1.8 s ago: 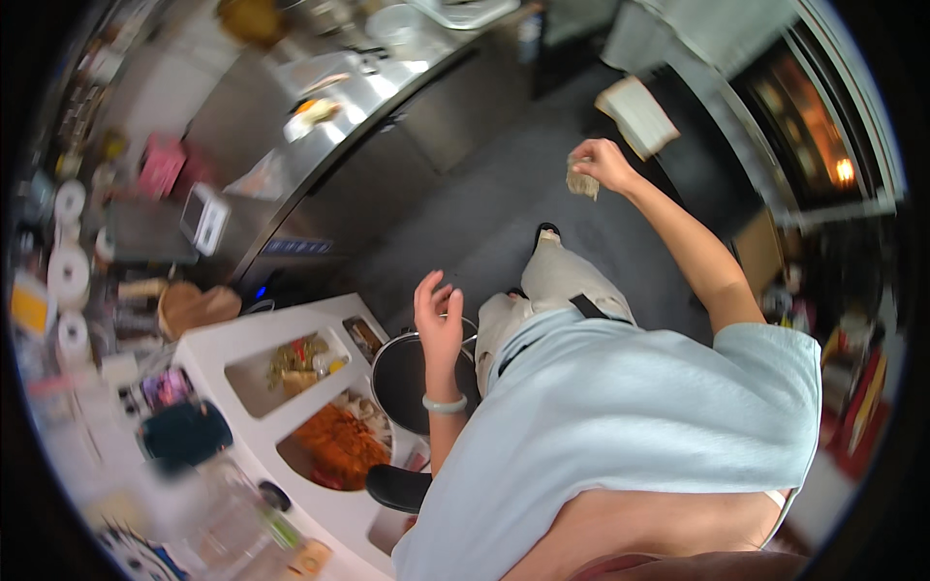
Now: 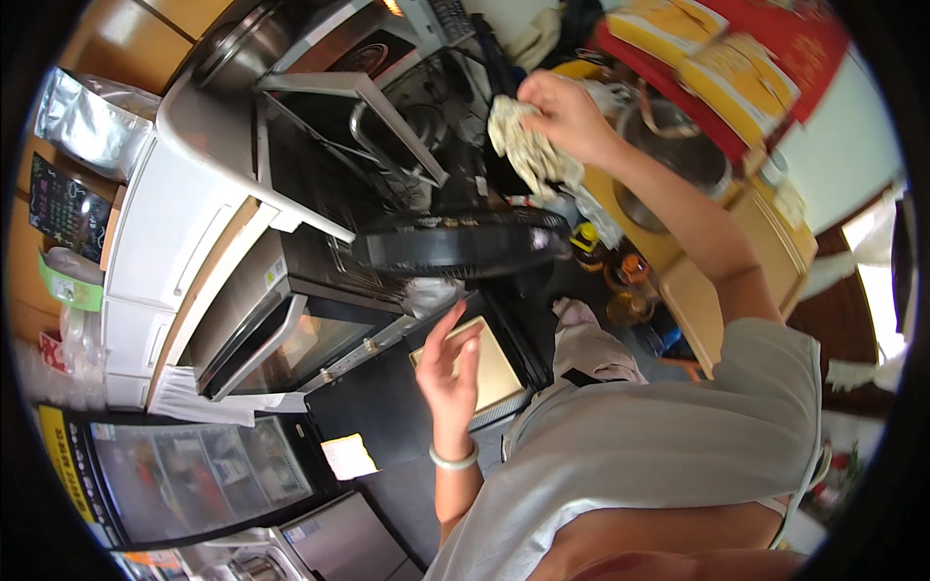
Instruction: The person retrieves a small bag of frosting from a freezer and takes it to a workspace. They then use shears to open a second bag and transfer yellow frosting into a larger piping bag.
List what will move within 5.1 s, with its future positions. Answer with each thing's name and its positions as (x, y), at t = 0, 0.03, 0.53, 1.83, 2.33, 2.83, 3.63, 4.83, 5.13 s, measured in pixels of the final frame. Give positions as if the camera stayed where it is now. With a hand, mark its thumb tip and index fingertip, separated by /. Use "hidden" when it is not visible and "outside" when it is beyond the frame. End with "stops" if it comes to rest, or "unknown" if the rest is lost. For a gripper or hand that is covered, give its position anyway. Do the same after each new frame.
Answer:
patterned cream cloth: (529, 147) (514, 123) hidden (361, 96) (439, 63) (446, 188) (421, 46) outside outside
microwave door: (363, 125) (363, 125) (363, 125) (363, 125) (363, 125) (345, 102) (360, 67) hidden hidden
left hand: (474, 342)/(450, 311) (461, 335)/(440, 308) (432, 389)/(428, 387) (439, 376)/(437, 374) (412, 353)/(410, 347) (415, 358)/(412, 353) (444, 370)/(440, 367) outside outside
right hand: (521, 122)/(522, 113) (506, 94)/(507, 86) (378, 64)/(374, 58) (359, 74)/(343, 79) (442, 29)/(399, 29) (434, 143)/(393, 128) (425, 30)/(433, 6) outside outside

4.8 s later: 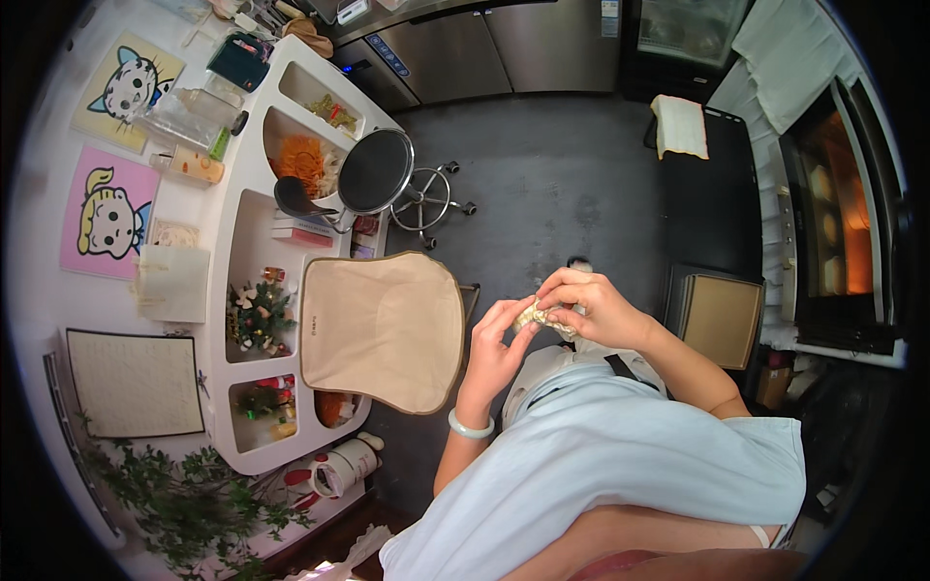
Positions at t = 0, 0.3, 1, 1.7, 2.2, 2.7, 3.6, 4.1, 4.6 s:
patterned cream cloth: (541, 315) (537, 197) (491, 66) outside outside stops
left hand: (540, 327)/(535, 300) (522, 177)/(520, 175) (477, 48)/(476, 45) (393, 22)/(390, 18) outside outside outside outside outside
right hand: (550, 319)/(543, 308) (550, 187)/(545, 176) (488, 40)/(492, 39) outside outside outside outside outside outside

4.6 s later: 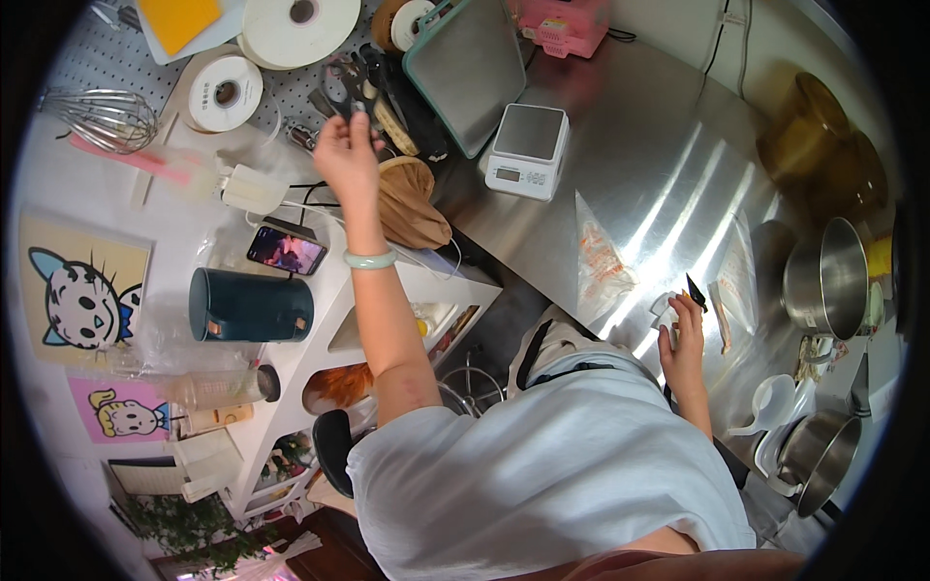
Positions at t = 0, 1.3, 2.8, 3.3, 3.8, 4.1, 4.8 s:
black-handled scissors: (346, 96) (431, 85) hidden hidden hidden hidden hidden
rolled-up piping bag with pink residue: (721, 315) (720, 314) (688, 371) (599, 444) outside outside outside
left hand: (361, 113)/(355, 116) (581, 258)/(582, 236) (583, 399)/(578, 380) (519, 508)/(504, 500) outside outside outside
right hand: (668, 330)/(673, 301) (721, 343)/(732, 338) (696, 395)/(697, 392) (626, 466)/(628, 464) outside outside outside

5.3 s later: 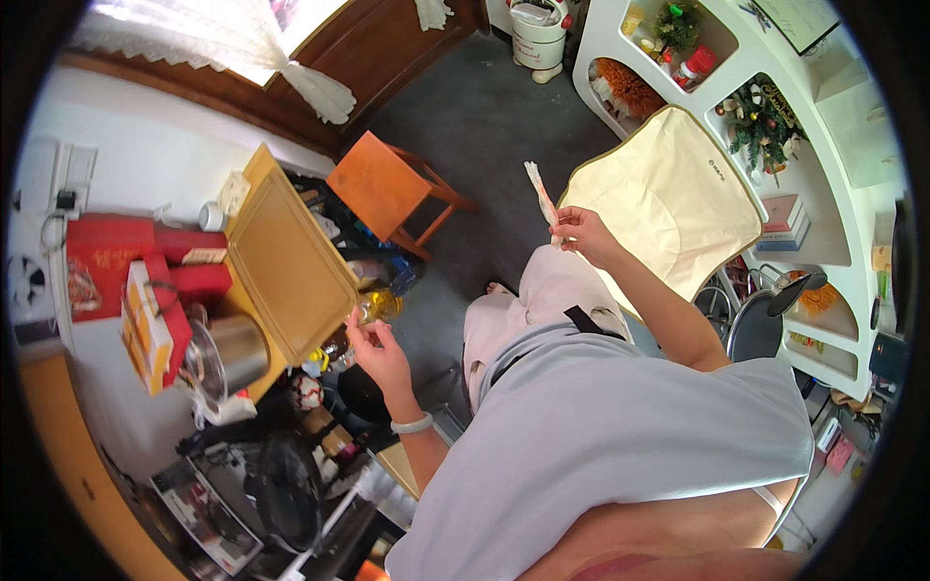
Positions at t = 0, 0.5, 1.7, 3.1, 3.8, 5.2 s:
rolled-up piping bag with pink residue: (542, 198) (529, 48) hidden hidden hidden hidden
left hand: (379, 322)/(358, 308) (395, 232)/(382, 221) (438, 205)/(436, 210) (729, 490)/(735, 487) (772, 482)/(777, 479) (788, 500)/(787, 500)
right hand: (555, 228)/(553, 220) (531, 62)/(531, 59) (564, 396)/(564, 401) (602, 507)/(603, 507) (688, 518)/(682, 519) (755, 511)/(751, 516)

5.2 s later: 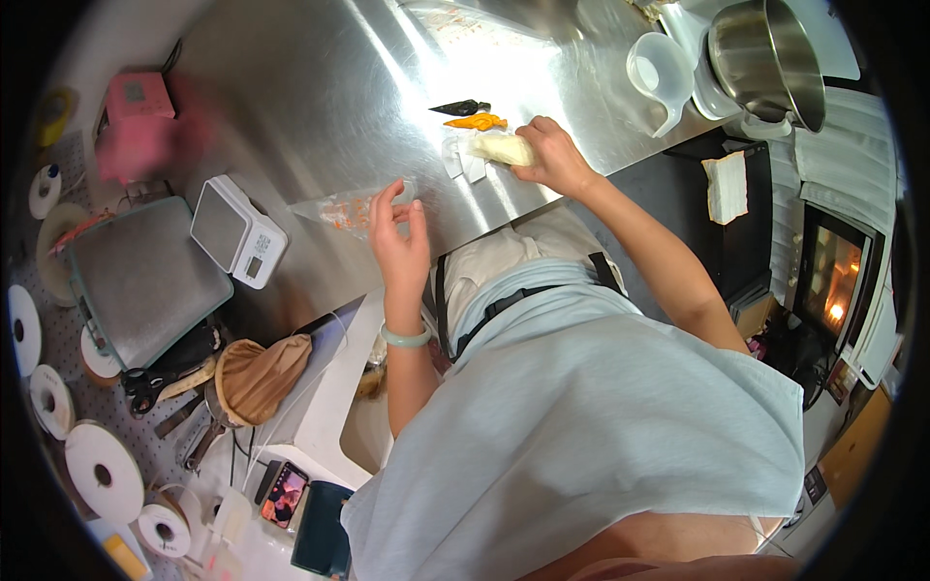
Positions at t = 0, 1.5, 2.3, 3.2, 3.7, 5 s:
small orange-yellow frosting bag: (477, 122) (472, 122) (482, 136) (539, 165) (559, 156) (598, 126)
large clear piping bag: (472, 29) (472, 29) (472, 29) (472, 29) (472, 29) (467, 52)
left hand: (415, 203)/(402, 184) (423, 215)/(409, 199) (440, 181)/(434, 175) (448, 162)/(445, 162) (456, 143)/(446, 131) (495, 79)/(491, 80)
right hand: (520, 168)/(520, 137) (492, 125)/(495, 121) (509, 140)/(508, 136) (565, 166)/(561, 155) (579, 166)/(576, 165) (612, 146)/(605, 144)

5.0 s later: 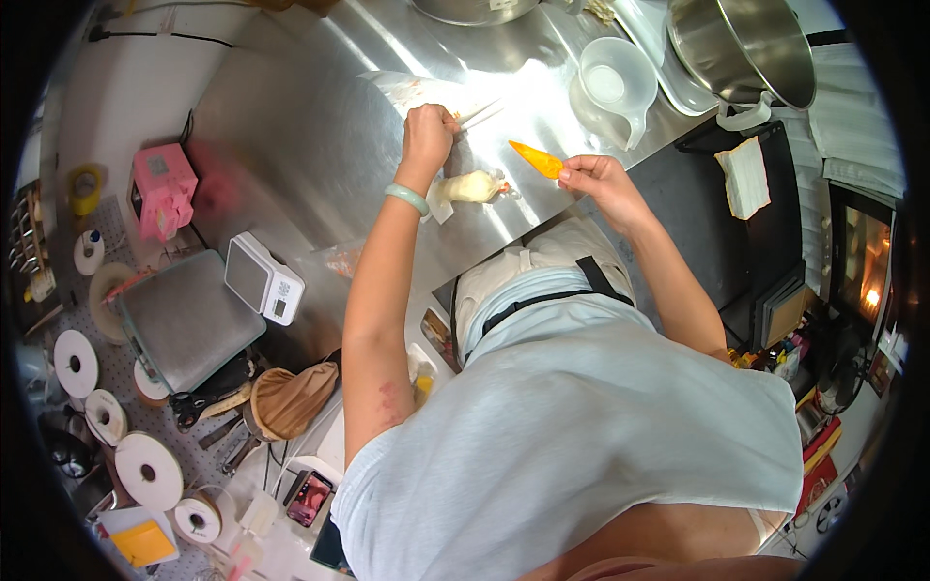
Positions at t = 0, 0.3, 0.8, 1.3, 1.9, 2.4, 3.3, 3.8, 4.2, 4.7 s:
small orange-yellow frosting bag: (539, 160) (537, 159) (538, 162) (534, 151) (538, 148) (536, 140) (494, 185) (495, 195) (474, 222) (434, 262)
large clear piping bag: (430, 99) (429, 101) (438, 102) (454, 101) (463, 103) (499, 119) (476, 179) (478, 197) (490, 212) (443, 252)
left hand: (454, 124)/(450, 126) (460, 128)/(455, 126) (462, 136)/(457, 134) (486, 138)/(464, 136) (501, 144)/(475, 141) (536, 165)/(511, 158) (606, 191)/(568, 193) (568, 224)/(578, 194) (490, 230)/(476, 191) (486, 235)/(479, 206)
right hand: (561, 176)/(556, 174) (560, 175)/(554, 172) (560, 178)/(554, 175) (555, 169)/(551, 169) (557, 164)/(555, 165) (549, 154)/(555, 155) (552, 184)/(551, 176) (541, 194)/(532, 186) (491, 225)/(488, 218) (488, 237)/(480, 234)

